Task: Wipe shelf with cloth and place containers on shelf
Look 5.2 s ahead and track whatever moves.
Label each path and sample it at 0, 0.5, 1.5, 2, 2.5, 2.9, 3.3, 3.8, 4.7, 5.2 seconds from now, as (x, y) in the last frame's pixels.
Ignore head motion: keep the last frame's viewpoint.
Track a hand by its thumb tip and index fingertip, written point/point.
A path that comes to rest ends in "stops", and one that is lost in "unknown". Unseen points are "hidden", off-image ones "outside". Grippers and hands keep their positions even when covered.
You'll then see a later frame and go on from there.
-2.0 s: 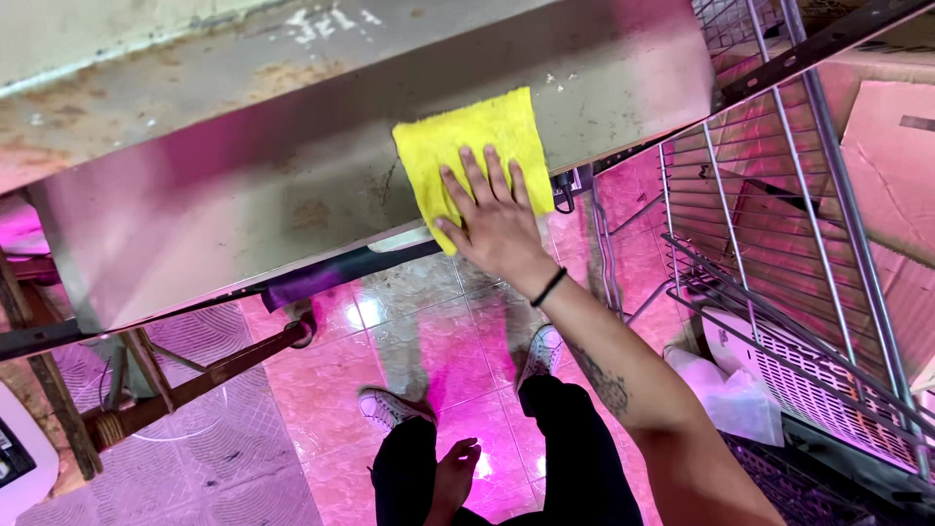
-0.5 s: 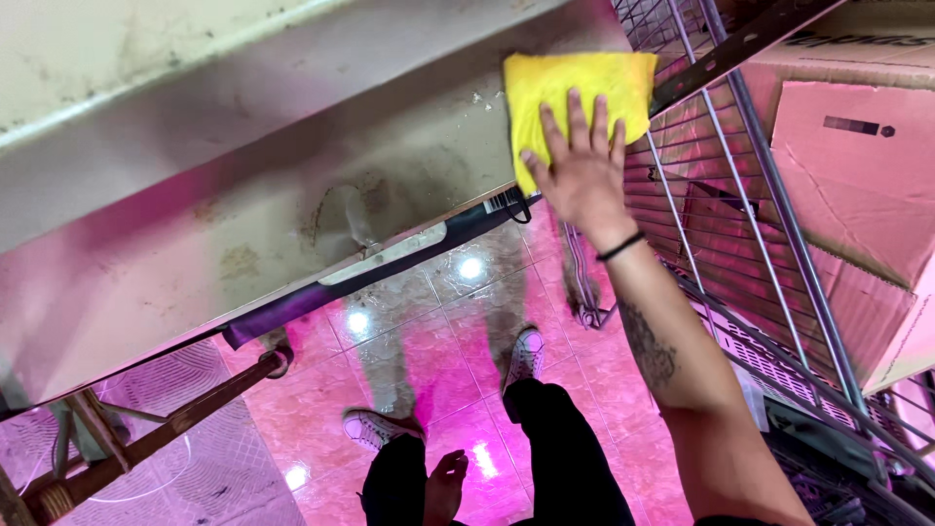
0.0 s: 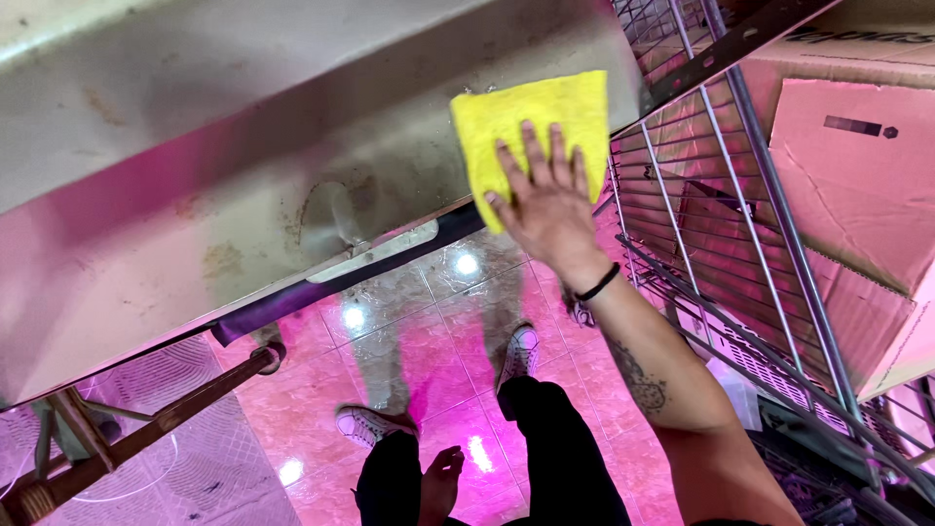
yellow cloth: (532, 139) (476, 137) (459, 106) (423, 171) (350, 224) (257, 217) (321, 194) (283, 260) (227, 261) (445, 156)
left hand: (461, 450)/(461, 443) (464, 450)/(463, 443) (462, 460)/(462, 452) (454, 464)/(454, 457) (450, 464)/(453, 457) (449, 466)/(451, 459) (446, 469)/(448, 460) (440, 471)/(443, 463) (439, 476)/(443, 466) (448, 477)/(448, 468)
right hand: (486, 192)/(497, 139) (435, 197)/(439, 140) (388, 160)/(408, 101) (372, 242)/(375, 185) (321, 308)/(308, 252) (211, 299)/(206, 236) (258, 273)/(259, 214) (244, 354)/(229, 298) (194, 349)/(173, 296) (408, 222)/(405, 177)

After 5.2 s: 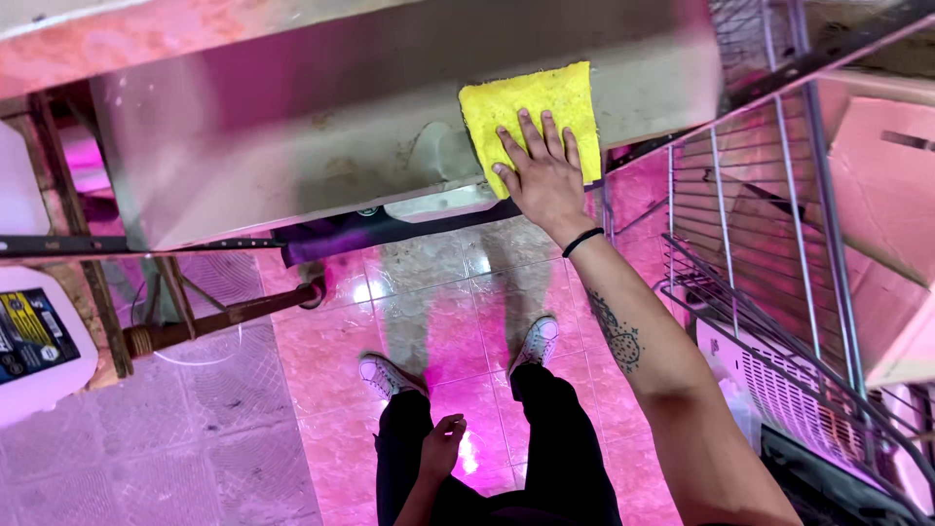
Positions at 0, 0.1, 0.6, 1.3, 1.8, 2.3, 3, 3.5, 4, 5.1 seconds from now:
yellow cloth: (530, 123) (560, 115) (687, 220) outside outside outside outside hidden hidden hidden
white plastic jug: (41, 342) (41, 342) (41, 342) (41, 342) (41, 342) (41, 342) (41, 342) (41, 342) outside (207, 214)
left hand: (466, 417)/(465, 412) (462, 416)/(462, 409) (396, 388)/(396, 380) (432, 364)/(432, 356) (443, 415)/(439, 403) (459, 444)/(455, 436) (327, 483)/(325, 458) outside outside (159, 323)/(110, 282)
right hand: (495, 166)/(499, 129) (538, 161)/(535, 133) (718, 274)/(721, 254) outside outside outside (349, 478)/(323, 394) outside outside (257, 277)/(274, 230)

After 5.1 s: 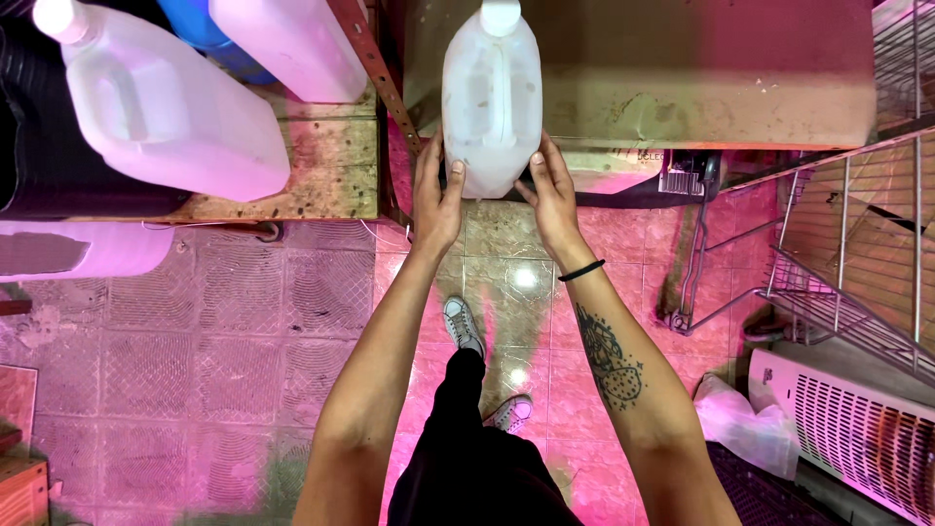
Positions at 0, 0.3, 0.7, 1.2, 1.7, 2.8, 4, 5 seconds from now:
white plastic jug: (492, 105) (488, 54) (478, 48) stops
white plastic jug: (172, 110) (172, 110) (172, 110) (172, 110) (172, 110) (431, 217) (609, 74) (602, 56)
left hand: (458, 166)/(439, 127) (454, 88)/(435, 62) (443, 117)/(424, 87) (211, 221)/(204, 193) (79, 159)/(81, 133) (408, 293)/(380, 251) (577, 84)/(562, 49) (394, 278)/(378, 235)
right hand: (536, 152)/(544, 127) (531, 86)/(537, 65) (517, 106)/(533, 82) (382, 196)/(381, 162) (211, 138)/(231, 100) (494, 258)/(493, 212) (654, 85)/(658, 69) (520, 269)/(513, 226)

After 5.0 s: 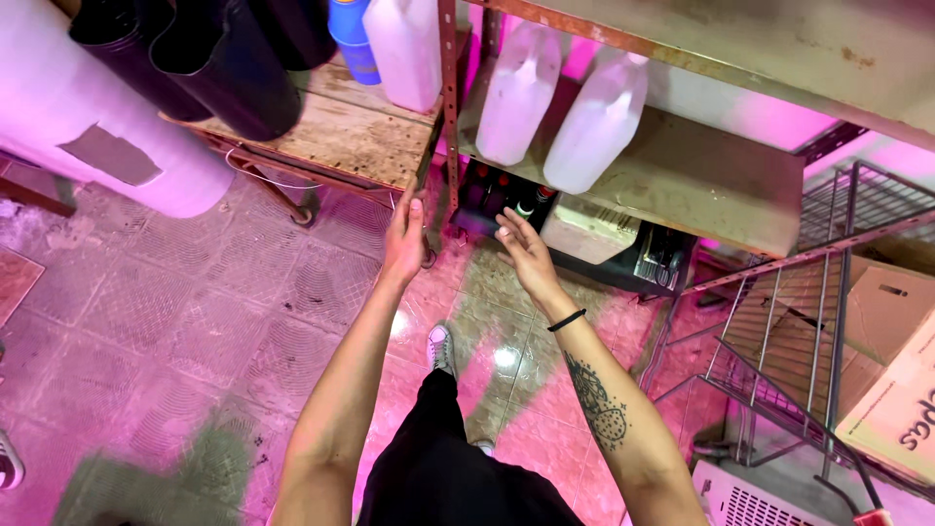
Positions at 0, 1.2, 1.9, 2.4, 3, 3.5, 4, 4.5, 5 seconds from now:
white plastic jug: (405, 51) (408, 20) (419, 136) (592, 242) (703, 200) (707, 177) stops
left hand: (416, 201)/(415, 177) (363, 25)/(374, 22) (389, 172)/(379, 143) (552, 272)/(548, 240) (669, 221)/(667, 192) (686, 173)/(681, 149) (639, 215)/(642, 196) (502, 246)/(513, 223) (366, 184)/(375, 163)
right hand: (502, 230)/(506, 207) (410, 35)/(435, 40) (452, 166)/(463, 145) (617, 288)/(634, 268) (714, 247)/(729, 236) (725, 200)/(738, 192) (697, 242)/(716, 226) (591, 272)/(599, 241) (463, 191)/(462, 167)

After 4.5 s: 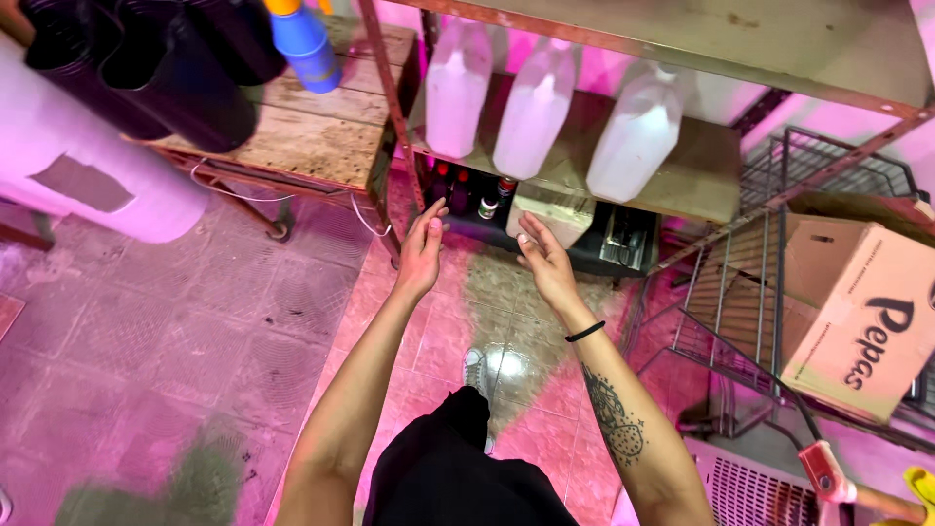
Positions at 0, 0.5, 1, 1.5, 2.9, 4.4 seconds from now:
blue and yellow pump sprayer: (301, 41) (301, 41) (301, 41) (312, 40) (522, 203) (712, 172)
left hand: (434, 219)/(444, 199) (302, 172)/(311, 153) (271, 69)/(274, 63) (291, 49)/(283, 43) (496, 236)/(482, 200) (704, 162)/(696, 144)
right hand: (520, 237)/(527, 209) (393, 171)/(394, 152) (322, 54)/(331, 52) (299, 10)/(319, 11) (540, 229)/(559, 205) (732, 178)/(751, 168)

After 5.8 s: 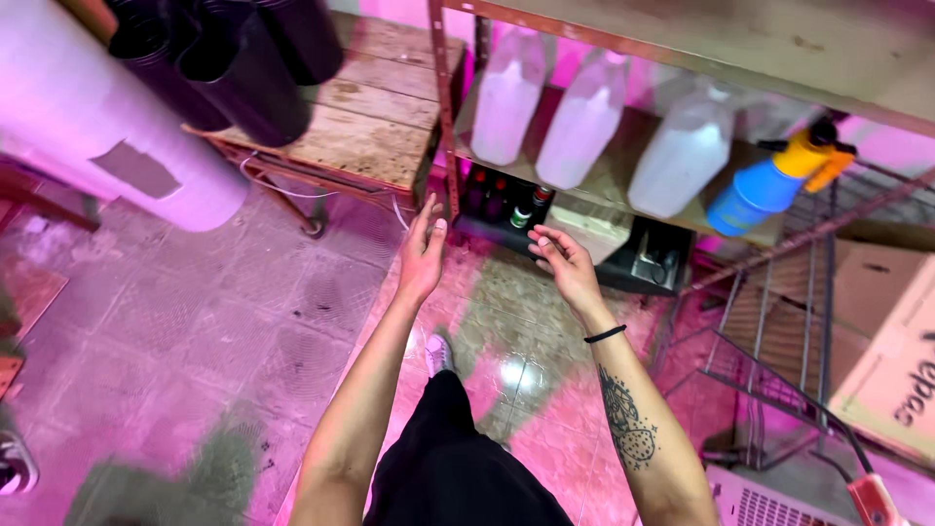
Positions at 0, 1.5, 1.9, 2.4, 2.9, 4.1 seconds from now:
stack of black plastic pots: (245, 80) (242, 53) (255, 24) outside outside outside
left hand: (441, 223)/(434, 193) (220, 122)/(218, 113) (253, 115)/(209, 80) (382, 59)/(313, 2) outside (446, 50)/(433, 12)
right hand: (541, 239)/(536, 224) (289, 59)/(302, 65) (316, 63)/(330, 55) (451, 27)/outside (588, 6)/outside (507, 44)/outside

